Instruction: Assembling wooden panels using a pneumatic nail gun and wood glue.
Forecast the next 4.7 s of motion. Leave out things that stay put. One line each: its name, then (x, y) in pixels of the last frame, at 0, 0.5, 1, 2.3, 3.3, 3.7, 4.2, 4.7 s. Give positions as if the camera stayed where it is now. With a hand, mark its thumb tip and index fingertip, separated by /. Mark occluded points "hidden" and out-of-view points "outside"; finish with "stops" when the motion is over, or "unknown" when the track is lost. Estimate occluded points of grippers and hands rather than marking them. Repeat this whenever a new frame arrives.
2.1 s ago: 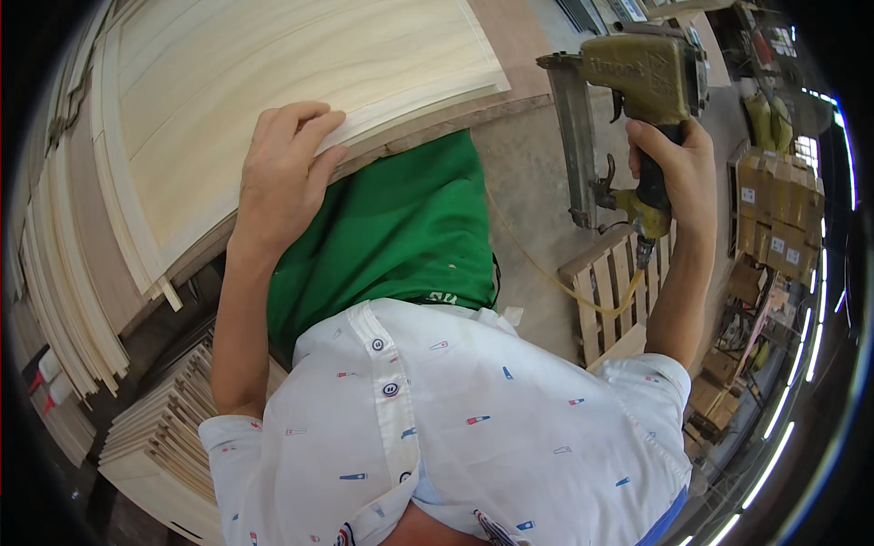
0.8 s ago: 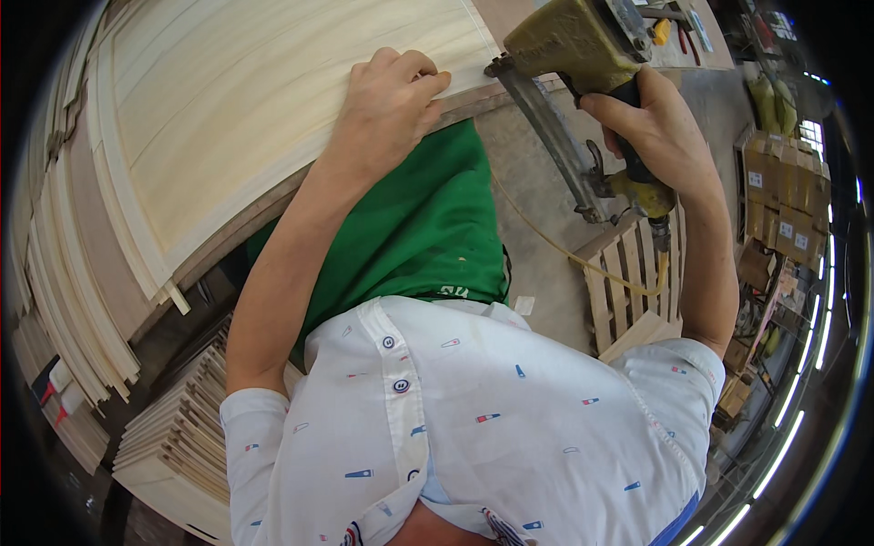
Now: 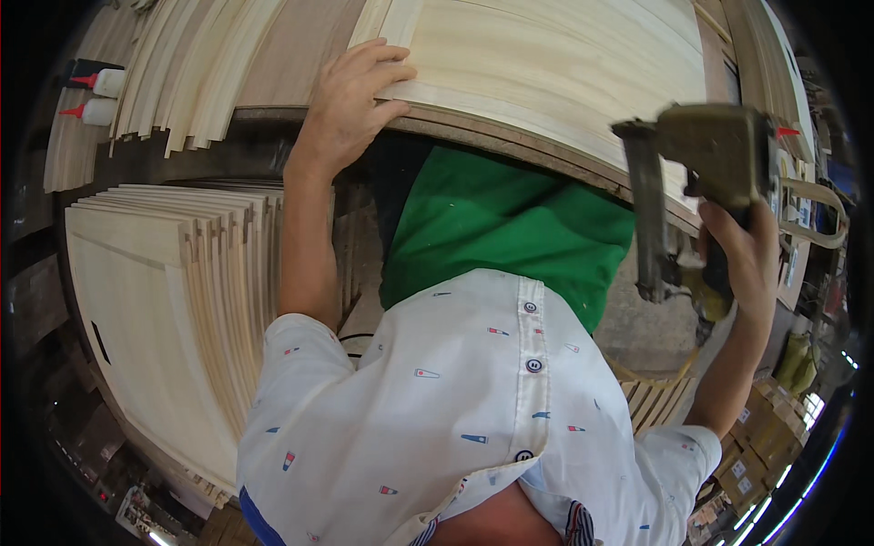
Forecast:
olive-green pneumatic nail gun: (699, 191) (549, 100) (598, 128) (750, 230) (743, 209) stops
long wooden trim strip: hidden hidden hidden hidden outside outside outside (722, 101)
left hand: (401, 105)/(409, 70) (413, 103)/(417, 72) (407, 100)/(413, 72) (367, 111)/(373, 94) outside outside (654, 158)/(660, 114) (711, 111)/(697, 99)
right hand: (708, 207)/(710, 202) (555, 106)/(575, 108) (591, 139)/(602, 134) (757, 222)/(751, 225) (752, 269)/(755, 267) (735, 176)/(736, 164) (675, 88)/(676, 67) (693, 207)/(713, 190)

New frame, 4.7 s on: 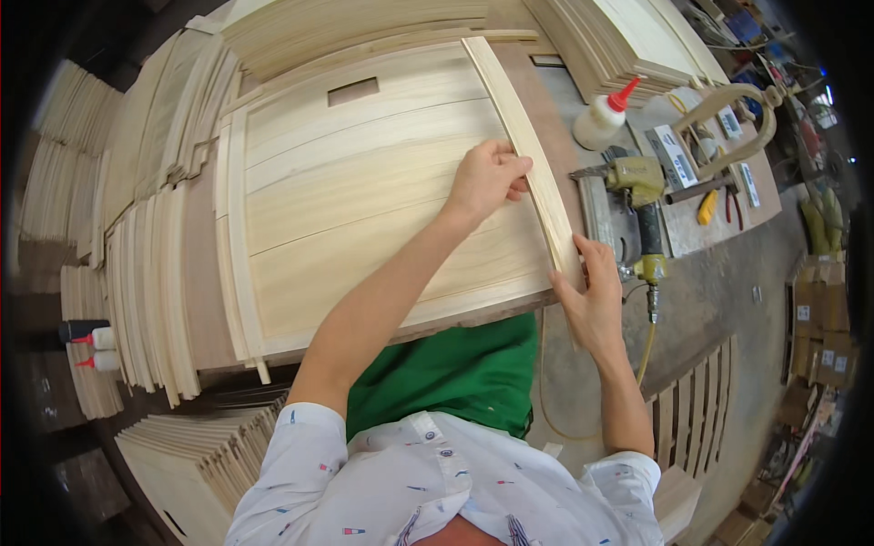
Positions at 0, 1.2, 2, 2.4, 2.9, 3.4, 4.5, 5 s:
olive-green pneumatic nail gun: (632, 207) (632, 207) (632, 207) (640, 211) (574, 62) (524, 44) (661, 248) (643, 314)
long wooden trim strip: (524, 143) (532, 174) (523, 154) (536, 165) stops
left hand: (527, 160)/(516, 151) (532, 127)/(528, 124) (516, 129)/(517, 114) (521, 120)/(523, 108) (523, 122)/(525, 113) (520, 123)/(526, 113) (547, 170)/(549, 161) (546, 292)/(557, 262)
right hand: (557, 276)/(575, 238) (538, 211)/(559, 183) (573, 210)/(591, 192) (642, 221)/(647, 222) (567, 62)/(580, 73) (511, 26)/(521, 33) (658, 250)/(663, 261) (639, 318)/(648, 326)

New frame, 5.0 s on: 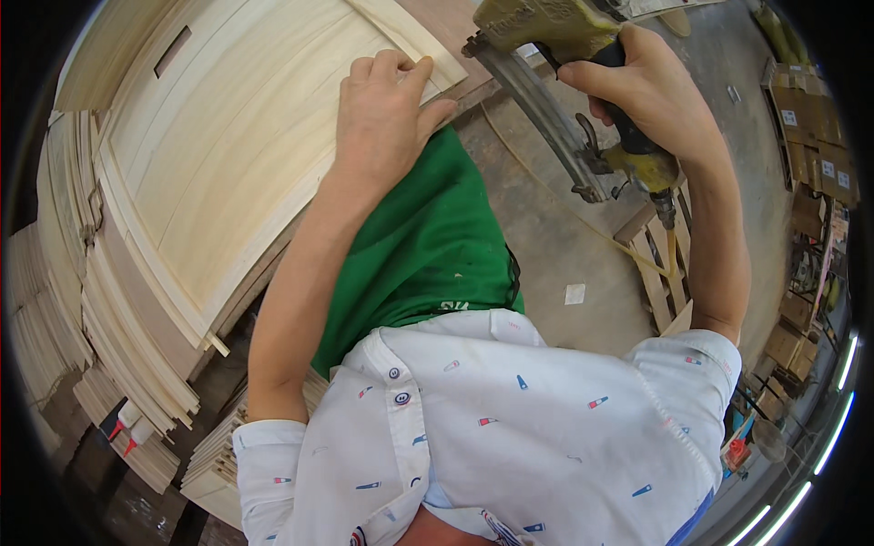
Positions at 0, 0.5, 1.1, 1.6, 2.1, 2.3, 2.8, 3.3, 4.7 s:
olive-green pneumatic nail gun: (574, 68) (558, 66) (539, 63) (537, 54) outside outside outside outside outside
right hand: (565, 69)/(590, 82) (552, 75)/(579, 89) (541, 87)/(572, 95) (550, 83)/(574, 88) outside outside outside outside outside

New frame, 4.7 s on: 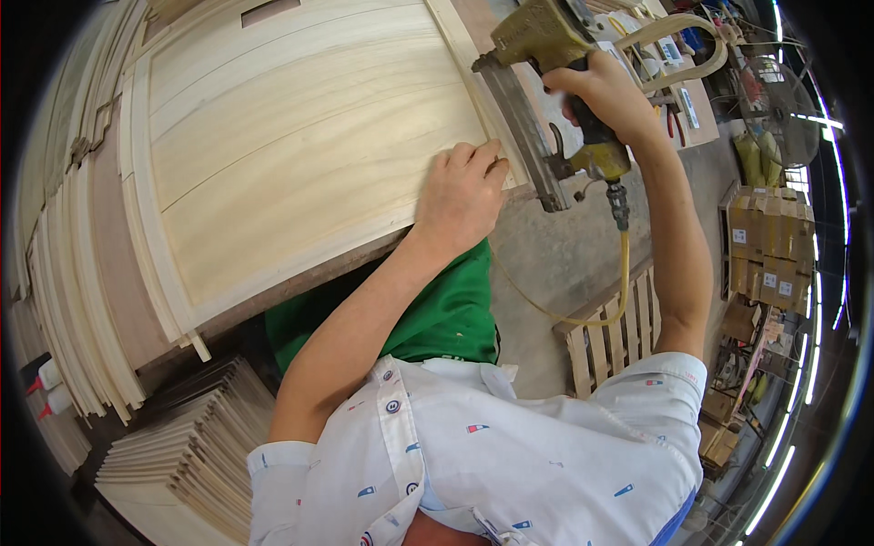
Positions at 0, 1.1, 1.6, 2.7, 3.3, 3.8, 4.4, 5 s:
olive-green pneumatic nail gun: (553, 82) (594, 109) (580, 109) (589, 93) stops
assembled wooden panel with handle slot: (307, 123) (307, 123) (307, 123) (288, 112) (129, 435) outside (158, 532) (110, 515)
long wooden trim strip: (467, 57) (467, 57) (467, 57) (465, 30) hidden (139, 508) hidden hidden
pale wooden edge strip: (352, 236) (352, 236) (352, 236) (332, 234) (251, 457) (265, 516) hidden hidden
left hand: (497, 195)/(502, 164) (325, 258)/(317, 231) (298, 285)/(277, 259) (171, 243)/(166, 232) outside outside outside (282, 199)/(280, 181)
right hand: (551, 82)/(556, 90) (605, 101)/(604, 110) (595, 114)/(603, 108) (510, 123)/(509, 117) (164, 190)/(167, 157) (158, 497)/(146, 469) (144, 410)/(139, 383) outside

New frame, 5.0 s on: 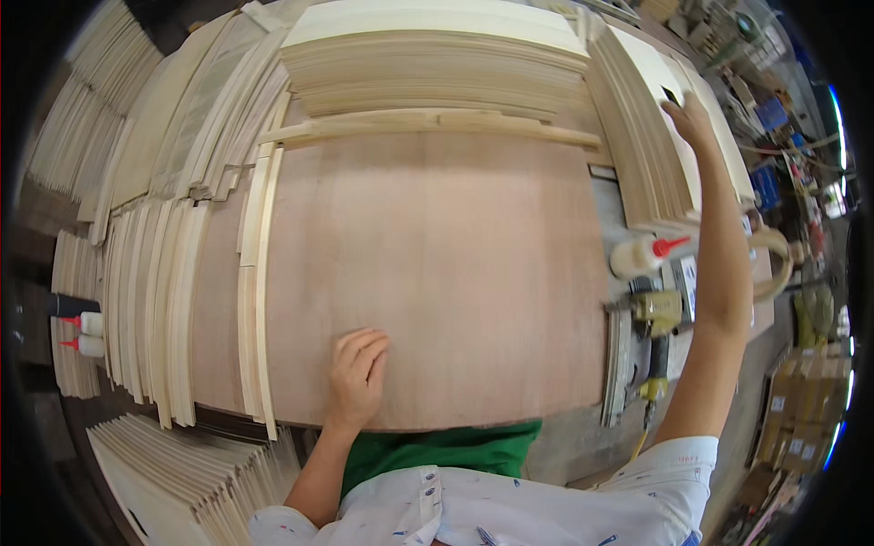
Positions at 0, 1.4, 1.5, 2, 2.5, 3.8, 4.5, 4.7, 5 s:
wooden board with rectangular slot: (669, 106) (401, 178) (404, 169) (398, 173) (412, 171) hidden (397, 174) stops
plain pale wooden board: hidden hidden hidden hidden hidden (416, 159) (407, 246) (412, 264) (402, 238)
plain pale wooden board: (437, 19) (437, 19) (437, 19) (437, 19) (437, 19) (412, 142) (406, 228) (417, 254) (433, 336)
left hand: (381, 355)/(384, 342) (353, 325)/(351, 306) (347, 293)/(344, 273) (342, 216)/(339, 193) (330, 212)/(325, 192) (243, 211)/(222, 187) (283, 298)/(264, 274) (283, 343)/(265, 323) (304, 414)/(285, 393)
right hand: (657, 100)/(677, 102) (462, 214)/(446, 183) (464, 207)/(450, 176) (445, 207)/(435, 178) (520, 209)/(532, 192) (615, 176)/(610, 168) (561, 264)/(567, 256) (571, 299)/(578, 287) (576, 367)/(584, 353)

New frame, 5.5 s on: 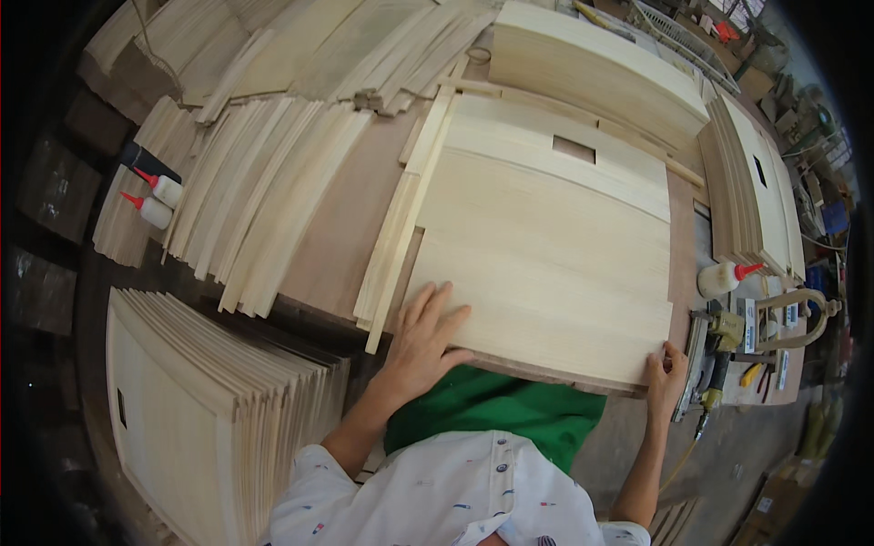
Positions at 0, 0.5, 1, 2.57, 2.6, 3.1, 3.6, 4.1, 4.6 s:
plain pale wooden board: (535, 307) (527, 302) (485, 311) stops
white glue bottle with red nozzle: (718, 278) (718, 278) (718, 278) (551, 255) (552, 254) (540, 227) (541, 245) (542, 254) (526, 262)
left hand: (461, 347)/(459, 307) (459, 346)/(460, 301) (488, 333)/(502, 290) (540, 273)/(533, 241) (540, 274)/(529, 239) (429, 320)/(411, 304) (430, 302)/(424, 292) (432, 320)/(432, 320) (443, 346)/(443, 339)
right hand: (654, 356)/(665, 344) (644, 349)/(657, 336) (709, 311)/(722, 307) (589, 274)/(577, 234) (583, 273)/(570, 237) (540, 233)/(530, 210) (546, 248)/(534, 234) (551, 253)/(537, 237) (549, 258)/(513, 249)

